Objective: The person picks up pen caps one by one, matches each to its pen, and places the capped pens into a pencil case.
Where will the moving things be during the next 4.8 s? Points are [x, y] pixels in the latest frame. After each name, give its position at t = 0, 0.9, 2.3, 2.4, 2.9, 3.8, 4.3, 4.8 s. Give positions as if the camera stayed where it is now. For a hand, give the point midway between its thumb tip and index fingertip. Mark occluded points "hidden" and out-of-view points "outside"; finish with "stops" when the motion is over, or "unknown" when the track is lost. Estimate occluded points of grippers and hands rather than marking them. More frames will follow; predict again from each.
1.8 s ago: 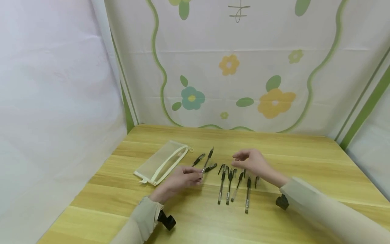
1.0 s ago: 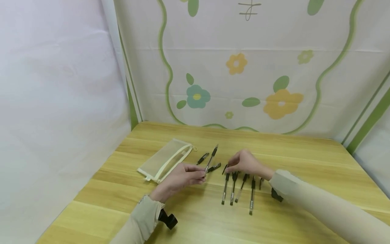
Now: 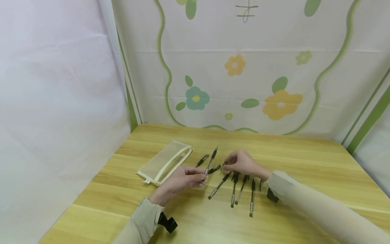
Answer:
black gel pen: [211, 161] [216, 167] [221, 174] [221, 175] [224, 182] [225, 174] [223, 173] [222, 173]
clear pen cap with black clip: [223, 166] [245, 155] [244, 160] [244, 160] [241, 162] [238, 165] stops
left hand: [205, 178] [210, 184] [213, 191] [213, 191] [214, 196] [212, 187] [210, 184] [208, 183]
right hand: [224, 167] [245, 154] [248, 161] [247, 162] [244, 163] [241, 165] stops

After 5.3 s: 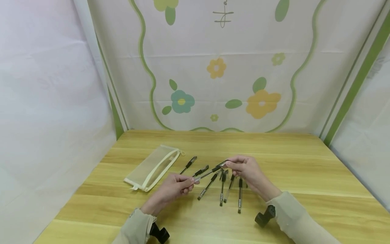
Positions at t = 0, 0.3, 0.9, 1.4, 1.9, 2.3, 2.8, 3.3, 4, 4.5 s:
clear pen cap with black clip: [222, 163] [222, 164] [221, 165] [222, 165] [221, 153] [215, 155] [213, 163] [209, 162] stops
left hand: [196, 184] [195, 185] [195, 184] [197, 185] [204, 185] [200, 182] [200, 189] [201, 191] [204, 181] [210, 186]
right hand: [226, 164] [225, 165] [224, 166] [225, 164] [223, 152] [219, 153] [215, 161] [212, 159] [221, 159] [235, 162]

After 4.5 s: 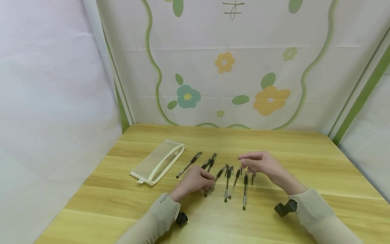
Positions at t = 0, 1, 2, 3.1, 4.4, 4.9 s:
black gel pen: [215, 182] [217, 184] [216, 183] [216, 182] [206, 165] [204, 163]
left hand: [216, 183] [215, 188] [214, 192] [213, 189] [203, 176] [202, 174]
right hand: [241, 160] [242, 159] [242, 160] [243, 161] [232, 165] [226, 170]

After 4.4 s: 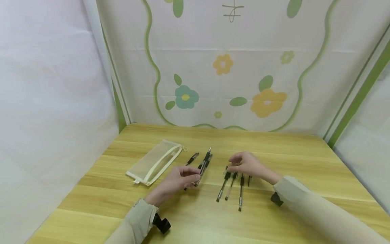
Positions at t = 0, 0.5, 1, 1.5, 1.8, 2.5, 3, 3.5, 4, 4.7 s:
black gel pen: [203, 166] [201, 164] [201, 164] [203, 166] [204, 166] [208, 173] [209, 173] [209, 173] [211, 175] [214, 179]
clear pen cap with black clip: [227, 170] [225, 169] [224, 169] [226, 157] [231, 155] [235, 163] [235, 163] [235, 164] [231, 162] [228, 163]
left hand: [200, 177] [199, 175] [199, 176] [200, 177] [201, 178] [205, 183] [205, 185] [205, 185] [206, 186] [208, 192]
right hand: [229, 167] [222, 171] [221, 170] [224, 155] [229, 154] [235, 156] [235, 156] [235, 158] [231, 157] [230, 157]

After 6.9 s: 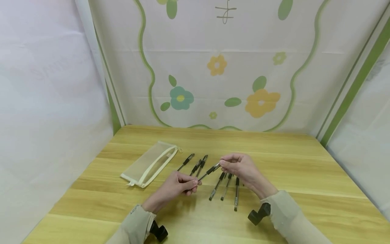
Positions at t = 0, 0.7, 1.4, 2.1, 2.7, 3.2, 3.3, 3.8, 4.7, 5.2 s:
black gel pen: [207, 174] [205, 176] [206, 171] [209, 164] [209, 169] [209, 169] [209, 169] [205, 170] [206, 167] [206, 167]
clear pen cap with black clip: [217, 166] [216, 168] [217, 163] [219, 154] [217, 158] [215, 159] [215, 159] [207, 159] stops
left hand: [199, 186] [198, 188] [199, 182] [201, 178] [204, 186] [203, 188] [203, 188] [203, 186] [216, 184] [215, 182]
right hand: [220, 163] [219, 165] [221, 162] [222, 152] [219, 155] [218, 157] [218, 157] [219, 156] [230, 159] [235, 161]

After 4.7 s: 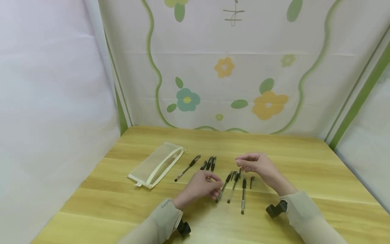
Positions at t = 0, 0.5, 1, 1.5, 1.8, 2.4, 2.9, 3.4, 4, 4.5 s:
black gel pen: [224, 187] [224, 187] [224, 187] [224, 187] [224, 187] [224, 187] [223, 186] [223, 186] [223, 185] [222, 174]
left hand: [223, 186] [222, 185] [222, 186] [224, 188] [225, 185] [227, 187] [224, 188] [223, 190] [224, 188] [219, 179]
right hand: [237, 162] [242, 164] [243, 164] stops

